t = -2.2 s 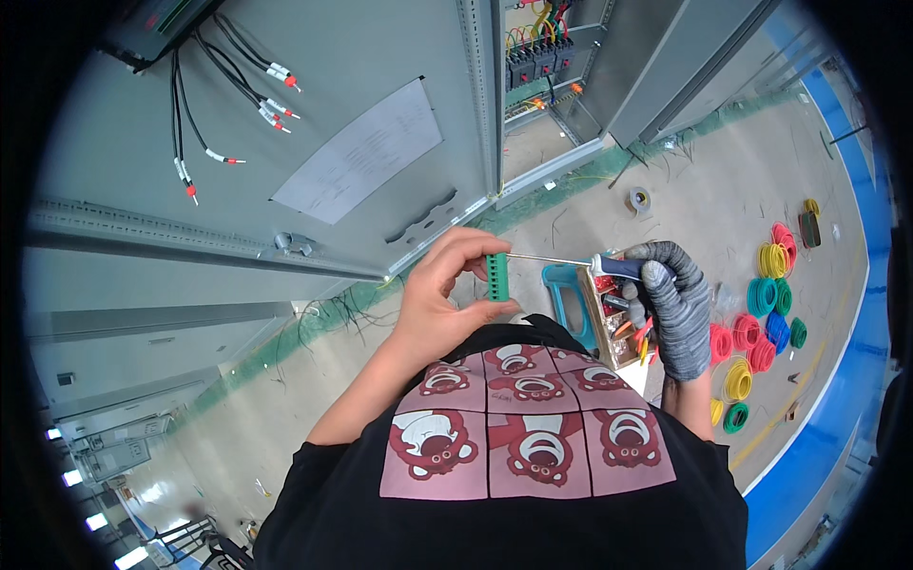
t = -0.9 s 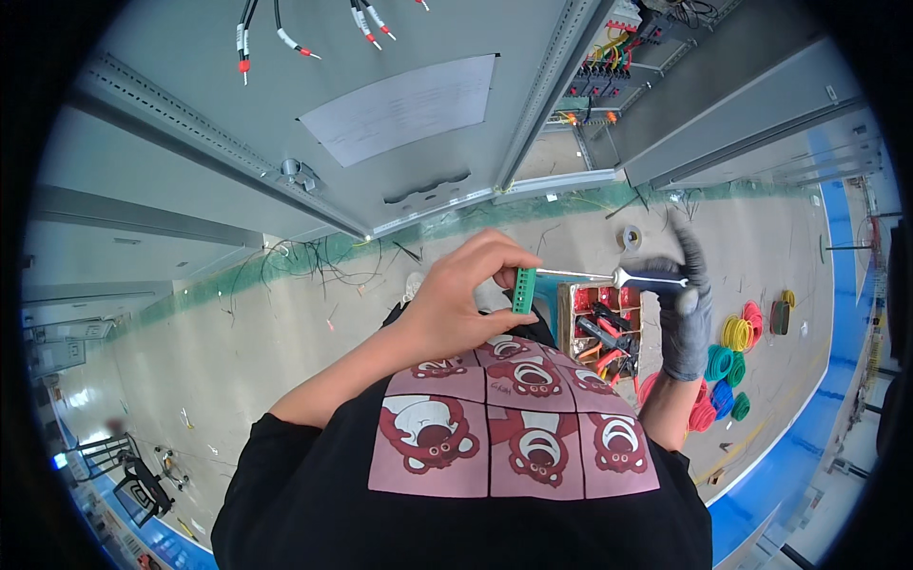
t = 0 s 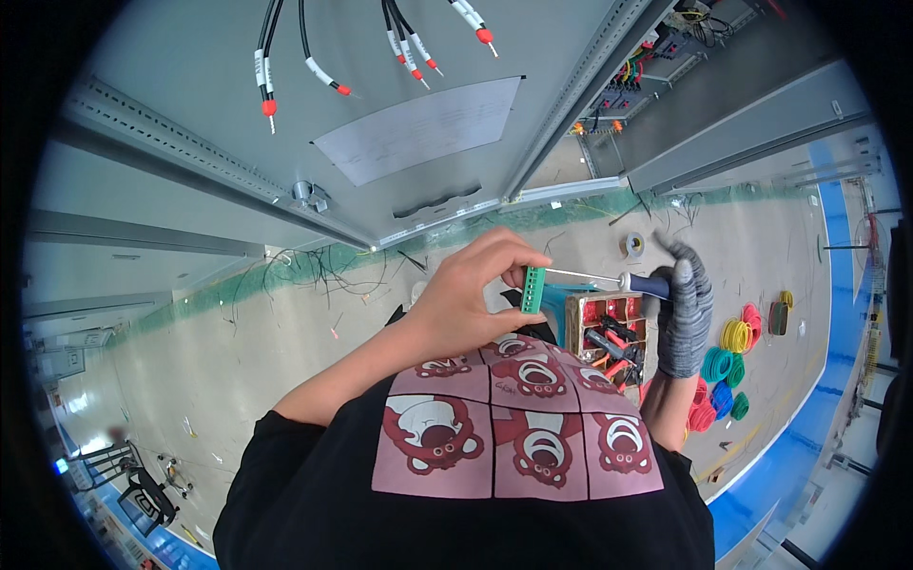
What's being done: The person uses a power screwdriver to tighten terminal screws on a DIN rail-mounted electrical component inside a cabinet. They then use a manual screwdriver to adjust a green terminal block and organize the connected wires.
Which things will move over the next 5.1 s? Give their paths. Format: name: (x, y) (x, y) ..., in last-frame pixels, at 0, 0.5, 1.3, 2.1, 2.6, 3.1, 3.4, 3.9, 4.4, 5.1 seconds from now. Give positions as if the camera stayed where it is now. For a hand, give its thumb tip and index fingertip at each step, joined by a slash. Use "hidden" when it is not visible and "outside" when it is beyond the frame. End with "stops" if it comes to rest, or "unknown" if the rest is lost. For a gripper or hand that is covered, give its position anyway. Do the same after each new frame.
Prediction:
green terminal block: (534, 289) (520, 279) (516, 285) (502, 277) (503, 276) (504, 278) (503, 279) (520, 296) (532, 315) (542, 312)
screwdriver with blue and white handle: (625, 282) (613, 273) (615, 273) (603, 263) (603, 277) (605, 279) (604, 282) (624, 300) (652, 327) (654, 324)
left hand: (532, 318)/(546, 266) (523, 310)/(534, 256) (520, 316)/(529, 261) (510, 311)/(516, 253) (509, 313)/(516, 250) (511, 321)/(520, 248) (510, 317)/(517, 249) (522, 322)/(537, 271) (525, 347)/(544, 285) (546, 344)/(547, 284)
right hand: (673, 276)/(663, 232) (692, 252)/(656, 218) (688, 259)/(663, 216) (660, 260)/(654, 217) (651, 272)/(635, 268) (655, 264)/(630, 276) (654, 275)/(635, 284) (655, 312)/(666, 293) (669, 334)/(683, 281) (650, 337)/(662, 288)

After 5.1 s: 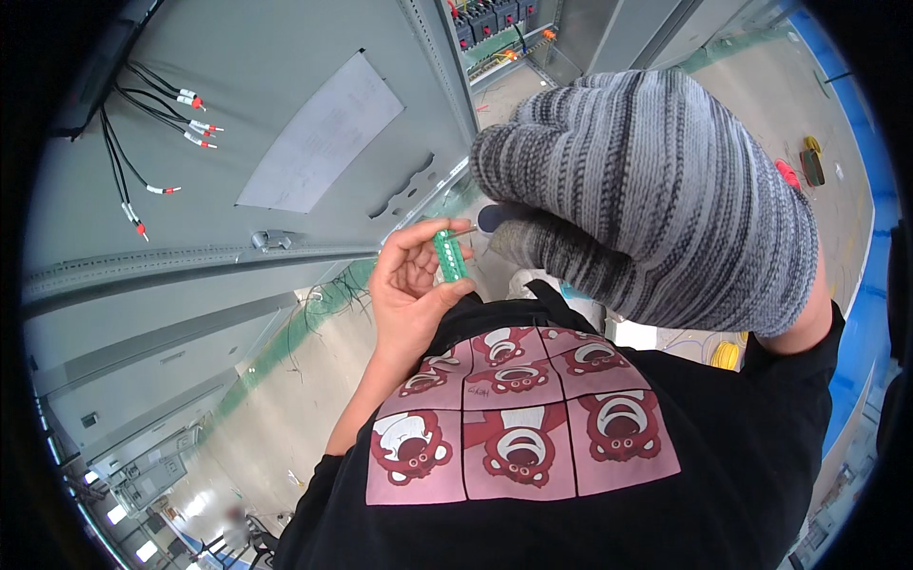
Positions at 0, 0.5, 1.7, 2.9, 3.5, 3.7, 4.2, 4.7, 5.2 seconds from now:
green terminal block: (449, 255) (414, 259) (341, 249) (346, 237) (360, 233) (361, 233) (365, 228) (363, 233) (357, 236)
screwdriver with blue and white handle: (489, 219) (435, 217) (317, 210) (337, 232) (245, 233) (278, 201) (221, 217) (281, 230) (265, 217)
left hand: (473, 286)/(440, 224) (435, 291)/(401, 225) (364, 274)/(329, 214) (375, 261)/(334, 205) (393, 266)/(350, 199) (390, 264)/(348, 200) (396, 261)/(350, 196) (395, 267)/(346, 202) (387, 264)/(338, 200)
right hand: (502, 238)/(465, 170) (470, 224)/(432, 157) (352, 197)/(331, 166) (399, 283)/(359, 226) (278, 243)/(204, 104) (313, 209)/(247, 73) (267, 211)/(182, 136) (342, 246)/(262, 155) (311, 210)/(234, 159)

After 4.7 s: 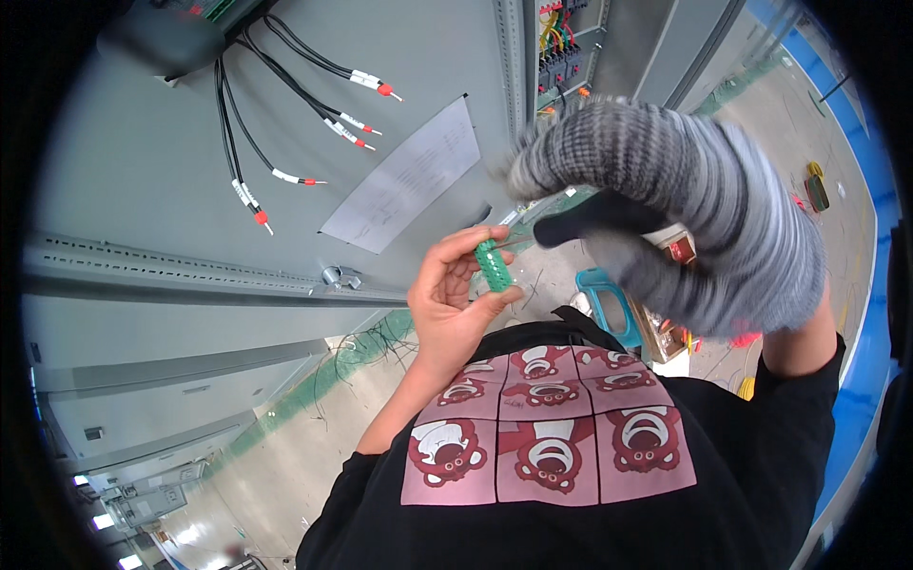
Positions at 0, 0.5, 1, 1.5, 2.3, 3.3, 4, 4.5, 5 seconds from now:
green terminal block: (494, 265) (487, 268) (484, 255) (480, 247) (480, 250) (486, 262) (499, 241) (534, 233) (532, 225)
screwdriver with blue and white handle: (552, 229) (537, 218) (543, 207) (558, 199) (545, 206) (532, 235) (562, 191) (631, 172) (633, 161)
left hand: (517, 296)/(482, 236) (509, 294)/(474, 234) (508, 286)/(471, 222) (509, 274)/(466, 211) (504, 280)/(474, 217) (497, 294)/(483, 220) (522, 272)/(488, 207) (552, 261)/(527, 198) (552, 252)/(526, 192)
right hand: (602, 244)/(551, 171) (579, 218)/(515, 166) (577, 210)/(545, 159) (606, 193)/(594, 161) (589, 225)/(560, 173) (586, 235)/(541, 149) (584, 179)/(531, 59) (672, 142)/(640, 45) (683, 144)/(647, 43)

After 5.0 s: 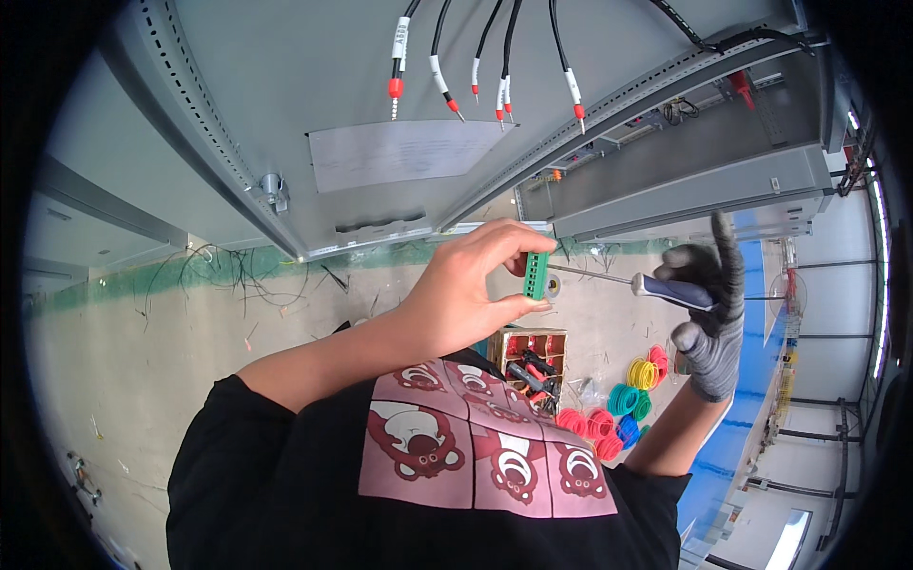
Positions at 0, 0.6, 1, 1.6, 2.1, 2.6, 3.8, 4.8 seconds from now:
green terminal block: (535, 275) (531, 275) (529, 277) (509, 273) (508, 286) (506, 282) (503, 250) (537, 259)
screwdriver with blue and white handle: (638, 284) (635, 284) (637, 283) (634, 305) (633, 323) (633, 328) (648, 286) (644, 276)
left hand: (533, 303)/(551, 251) (529, 306)/(546, 253) (527, 305)/(544, 250) (509, 313)/(521, 241) (506, 327)/(527, 256) (503, 319)/(518, 249) (501, 290)/(516, 218) (543, 292)/(556, 232)
right hand: (686, 301)/(696, 226) (681, 312)/(734, 217) (686, 314)/(719, 221) (667, 328)/(676, 303) (656, 347)/(669, 322) (647, 337)/(659, 317) (654, 293)/(678, 245) (713, 287)/(708, 229)

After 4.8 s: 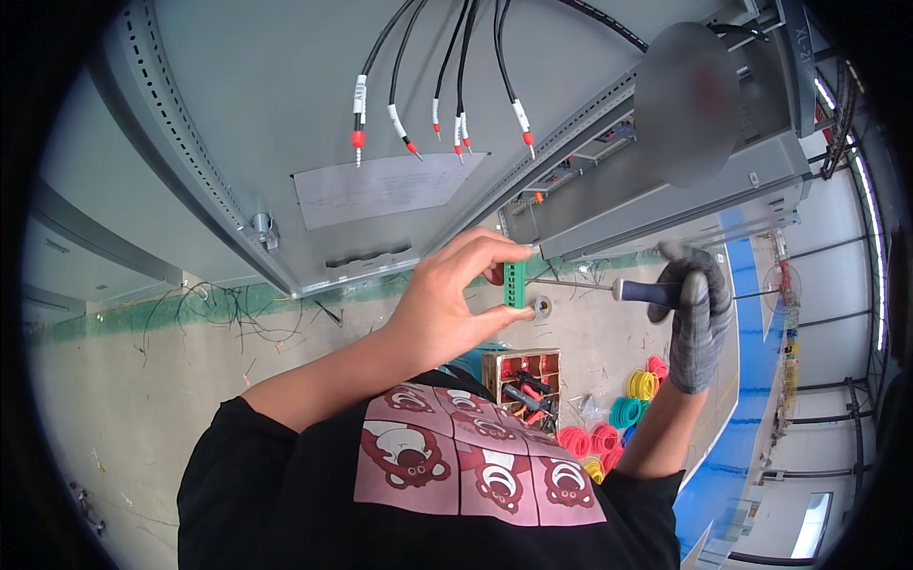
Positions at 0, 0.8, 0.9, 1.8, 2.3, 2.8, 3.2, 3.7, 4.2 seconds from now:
green terminal block: (514, 282) (509, 280) (508, 280) (500, 274) (494, 268) (504, 285) (514, 282) (516, 280) (508, 265)
left hand: (522, 312)/(529, 255) (516, 308)/(519, 252) (516, 309)/(518, 253) (507, 315)/(511, 240) (499, 305)/(505, 240) (512, 322)/(524, 260) (517, 312)/(525, 253) (518, 311)/(529, 252) (512, 298)/(519, 237)
right hand: (684, 293)/(678, 237) (675, 268)/(667, 231) (679, 266)/(668, 227) (666, 306)/(676, 285) (636, 336)/(657, 299) (672, 342)/(682, 255) (686, 293)/(690, 208) (702, 292)/(703, 203) (686, 307)/(695, 208)

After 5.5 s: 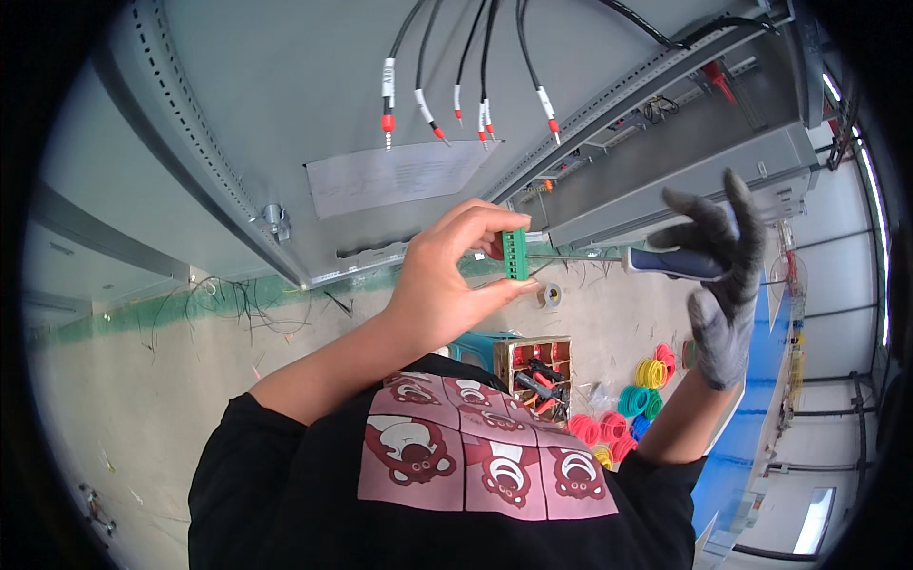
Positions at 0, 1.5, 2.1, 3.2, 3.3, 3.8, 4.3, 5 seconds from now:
green terminal block: (515, 254) (520, 259) (524, 261) (529, 272) (525, 267) (518, 275) (513, 274) (513, 268)
screwdriver with blue and white handle: (628, 259) (635, 279) (639, 273) (648, 289) (643, 286) (638, 294) (633, 291) (634, 288)
left hand: (525, 287)/(524, 225) (531, 292)/(535, 233) (534, 292)/(534, 230) (538, 300)/(541, 239) (535, 298)/(537, 238) (529, 303)/(531, 243) (522, 304)/(524, 243) (517, 297)/(525, 239)
right hand: (686, 293)/(712, 187) (701, 283)/(703, 210) (708, 286)/(709, 209) (713, 299)/(729, 217) (716, 325)/(737, 212) (706, 313)/(706, 219) (704, 316)/(740, 198) (703, 298)/(733, 207)

